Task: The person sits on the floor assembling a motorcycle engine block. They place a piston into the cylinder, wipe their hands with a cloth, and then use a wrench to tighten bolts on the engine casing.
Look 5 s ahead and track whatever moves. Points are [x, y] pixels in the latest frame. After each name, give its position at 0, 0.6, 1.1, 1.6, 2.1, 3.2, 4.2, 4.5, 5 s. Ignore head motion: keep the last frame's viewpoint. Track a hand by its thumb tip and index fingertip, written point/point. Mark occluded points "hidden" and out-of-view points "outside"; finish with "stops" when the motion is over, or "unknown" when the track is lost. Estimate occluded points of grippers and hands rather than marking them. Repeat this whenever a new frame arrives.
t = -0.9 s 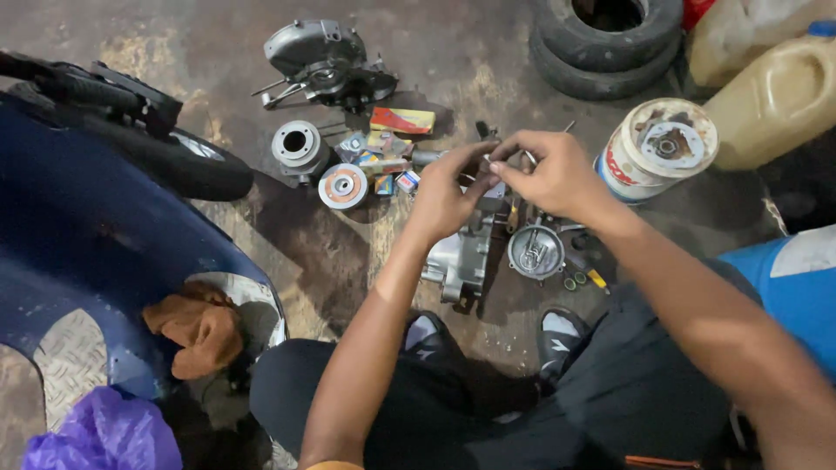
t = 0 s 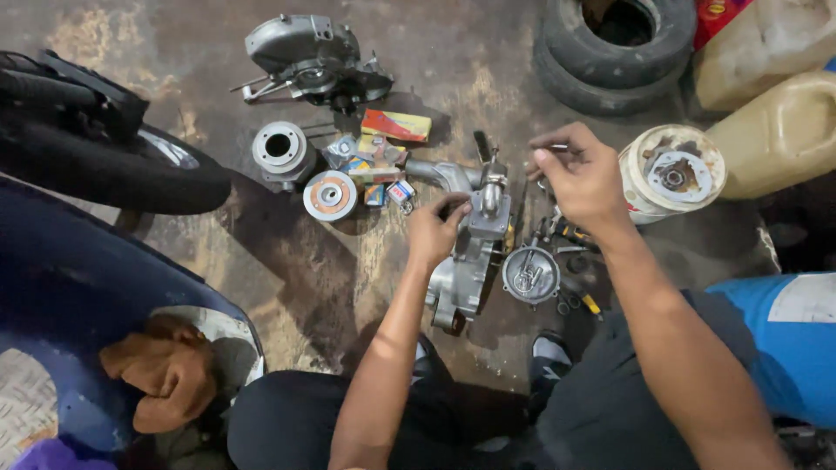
silver metal stud: [554, 148] [548, 146] [522, 169] [503, 176] [501, 178] [491, 186] [488, 185] [487, 182] [485, 193]
short threaded metal stud: [453, 209] [459, 220] stops
left hand: [467, 211]/[466, 201] [475, 222]/[479, 213] [476, 222]/[476, 213] [476, 224]/[474, 215] [479, 224]/[475, 216] [477, 222]/[472, 215] [481, 218]/[474, 208] stops
right hand: [541, 154]/[537, 140] [531, 146]/[535, 142] [503, 171]/[494, 160] [489, 178]/[481, 173] [486, 179]/[480, 173] [470, 198]/[481, 196] [463, 181]/[480, 200] [467, 194]/[469, 151] [469, 203]/[473, 201]

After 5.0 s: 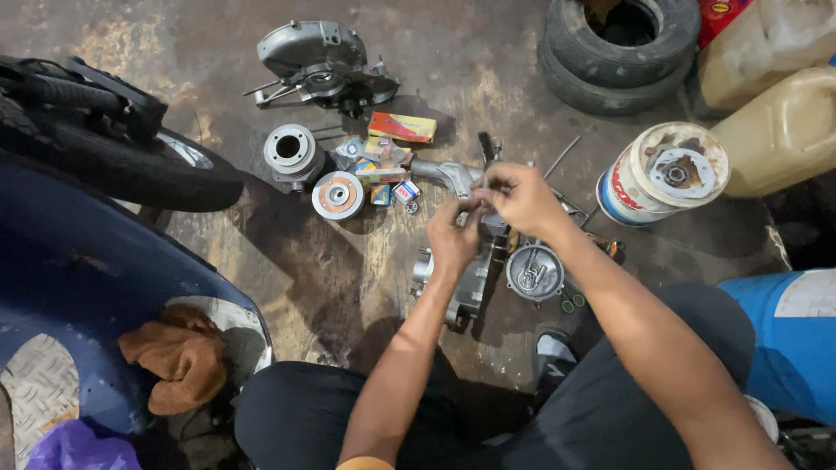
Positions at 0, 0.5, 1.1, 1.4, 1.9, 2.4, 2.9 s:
silver metal stud: [491, 187] [491, 180] [495, 175] [491, 169] [490, 167] [492, 178] [490, 178]
right hand: [475, 197]/[479, 195] [475, 190]/[471, 144] [477, 182]/[496, 165] [478, 178]/[489, 158] [473, 176]/[476, 153] [472, 174]/[496, 183] [470, 186]/[476, 173]

